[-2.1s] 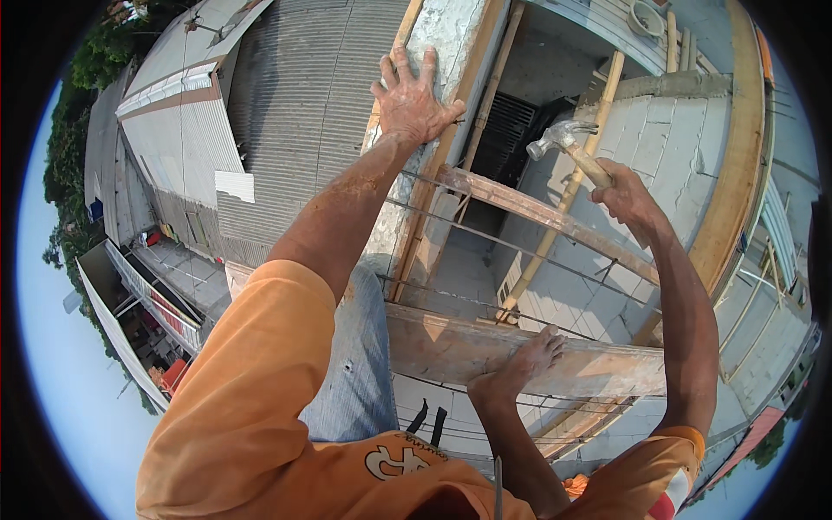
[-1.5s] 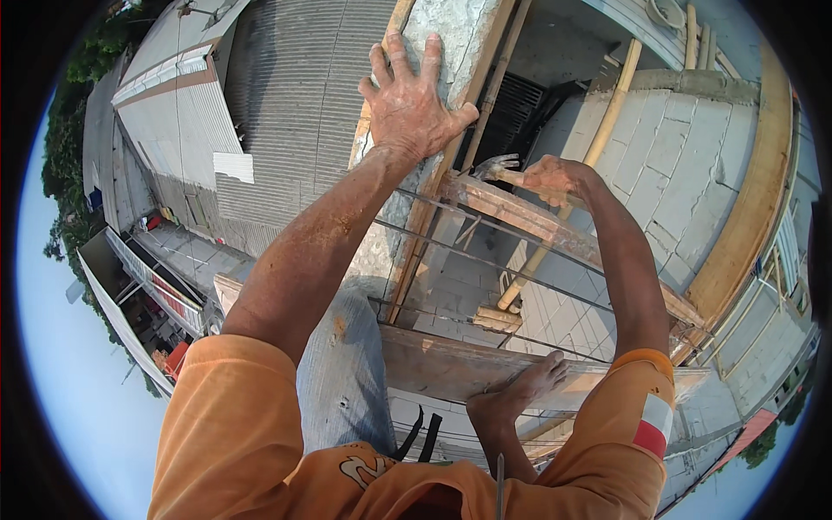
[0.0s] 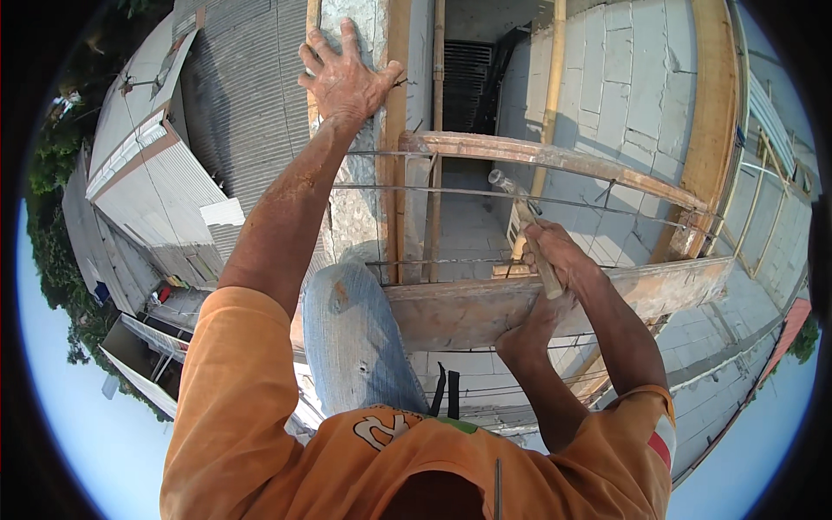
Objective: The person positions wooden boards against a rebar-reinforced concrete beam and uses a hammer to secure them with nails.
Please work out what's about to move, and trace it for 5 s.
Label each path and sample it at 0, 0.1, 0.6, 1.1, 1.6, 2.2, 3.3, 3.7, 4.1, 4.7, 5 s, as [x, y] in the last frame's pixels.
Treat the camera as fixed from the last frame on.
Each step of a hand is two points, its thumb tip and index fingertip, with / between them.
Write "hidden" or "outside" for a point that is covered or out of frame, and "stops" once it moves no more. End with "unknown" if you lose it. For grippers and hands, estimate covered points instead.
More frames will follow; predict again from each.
claw hammer with wooden handle: [525, 217] [514, 207] [480, 189] [475, 187] [478, 178] [473, 173] [475, 182] [469, 179] [473, 185] stops
right hand: [525, 228]/[525, 244] [510, 216]/[511, 224] [477, 196]/[473, 189] [467, 186]/[467, 185] [470, 192]/[467, 186] [465, 179]/[461, 176] [464, 185]/[464, 179] [460, 192]/[458, 182] [465, 204]/[468, 197] [461, 194]/[465, 192] [463, 190]/[467, 184]

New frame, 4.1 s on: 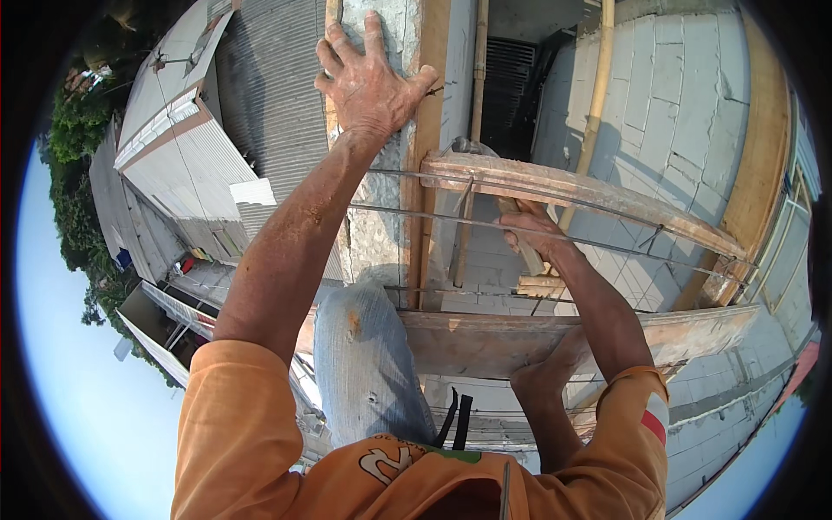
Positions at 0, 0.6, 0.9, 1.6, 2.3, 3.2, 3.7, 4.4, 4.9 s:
claw hammer with wooden handle: [508, 205] [511, 204] [513, 206] [524, 235] [547, 317] [551, 181] [511, 174] [551, 171] [547, 166]
right hand: [498, 226]/[502, 218] [495, 215]/[499, 212] [498, 212]/[502, 204] [510, 236]/[514, 245] [538, 347]/[553, 315] [535, 206]/[561, 174] [499, 196]/[523, 155] [549, 192]/[568, 151] [544, 200]/[556, 155]

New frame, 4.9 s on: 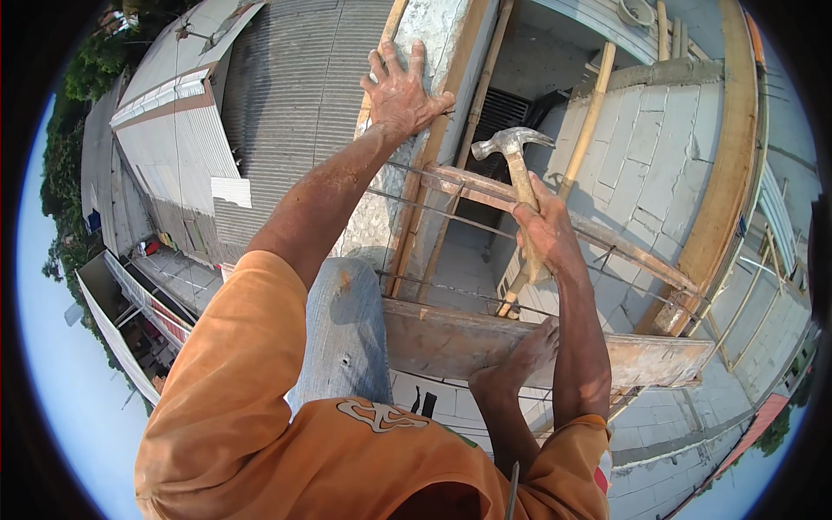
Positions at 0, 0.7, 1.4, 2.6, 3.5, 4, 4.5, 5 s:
claw hammer with wooden handle: [523, 186] [567, 199] [495, 242] [486, 237] [503, 286] [490, 278] [492, 290] [510, 298]
left hand: [446, 96]/[417, 45] [445, 98]/[416, 45] [439, 94]/[411, 42] [441, 97]/[414, 44] [442, 95]/[416, 43] [441, 94]/[414, 41] [447, 105]/[413, 43] [443, 130]/[426, 65]
right hand: [517, 210]/[531, 180] [557, 227]/[564, 192] [491, 238]/[488, 238] [477, 242]/[478, 235] [515, 297]/[514, 286] [524, 333]/[514, 324] [525, 335]/[513, 323] [518, 335]/[509, 327]

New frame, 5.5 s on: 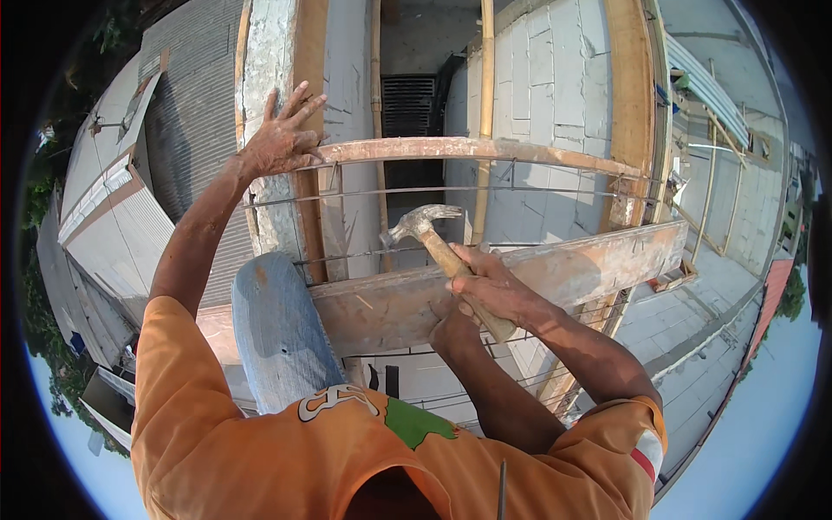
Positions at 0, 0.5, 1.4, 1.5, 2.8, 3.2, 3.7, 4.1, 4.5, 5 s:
claw hammer with wooden handle: [447, 259] [411, 216] [413, 170] [411, 158] [431, 139] [454, 124] [417, 135] [366, 141] [410, 92] [427, 81]
left hand: [317, 161]/[318, 141] [310, 167]/[316, 140] [306, 108]/[272, 74] [306, 109]/[272, 74] [414, 190]/[415, 145] [422, 173]/[421, 131] [420, 160]/[417, 151] [427, 157]/[425, 150] [423, 157]/[415, 152] [418, 159]/[413, 151]
right hand: [451, 285]/[445, 256] [404, 214]/[405, 214] [406, 213]/[419, 167] [399, 191]/[417, 151] [417, 153]/[439, 128] [442, 141]/[464, 112] [403, 149]/[412, 133] [359, 140]/[360, 137] [397, 100]/[405, 98] [406, 96]/[416, 83]

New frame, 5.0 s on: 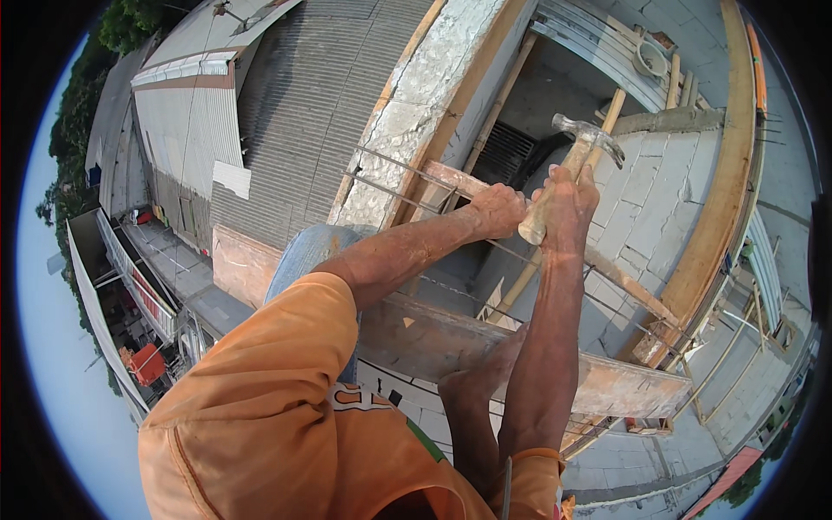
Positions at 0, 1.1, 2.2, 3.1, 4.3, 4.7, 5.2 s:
claw hammer with wooden handle: [569, 166] [586, 145] [493, 178] [487, 181] [560, 148] [506, 161] [510, 160]
left hand: [513, 221]/[512, 211] [505, 221]/[510, 212] [523, 224]/[530, 216] [520, 225]/[525, 212] [516, 226]/[522, 217] [520, 219]/[523, 207] [517, 217]/[523, 202]
right hand: [550, 171]/[557, 161] [552, 151]/[567, 144] [485, 186]/[493, 166] [526, 162]/[550, 147] [548, 146]/[552, 146] [503, 162]/[502, 157] [510, 162]/[509, 160]

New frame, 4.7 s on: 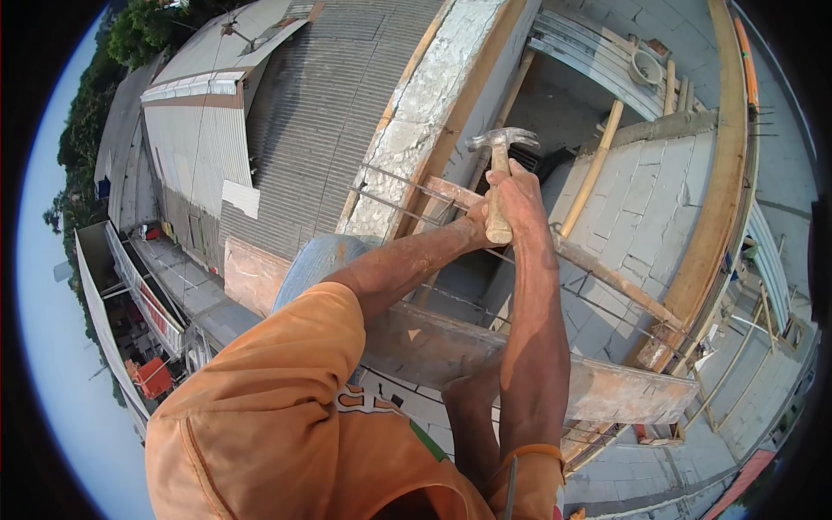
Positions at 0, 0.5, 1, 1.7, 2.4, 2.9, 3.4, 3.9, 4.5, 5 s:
claw hammer with wooden handle: [501, 173] [505, 172] [515, 170] [505, 176] [514, 160] [472, 189] [580, 211] [657, 285] [516, 331] [486, 256]
narrow cement-stained wooden batten: [568, 250] [566, 249] [569, 250] [565, 248] [567, 248] [569, 250] [589, 261] [591, 263] [567, 250] [567, 250]
left hand: [519, 230]/[522, 219] [516, 228]/[521, 213] [512, 218]/[516, 214] [517, 228]/[522, 220] [518, 228]/[524, 215] [513, 228]/[520, 212] [491, 222]/[506, 206] [491, 198]/[502, 161] [432, 164]/[423, 111] [432, 185]/[417, 114]
right hand: [497, 174]/[497, 169] [504, 174]/[504, 173] [515, 170]/[511, 170] [499, 185]/[505, 173] [504, 167]/[504, 164] [474, 188]/[479, 181] [567, 219]/[586, 209] [645, 291]/[660, 275] [512, 368]/[528, 322] [481, 252]/[480, 253]

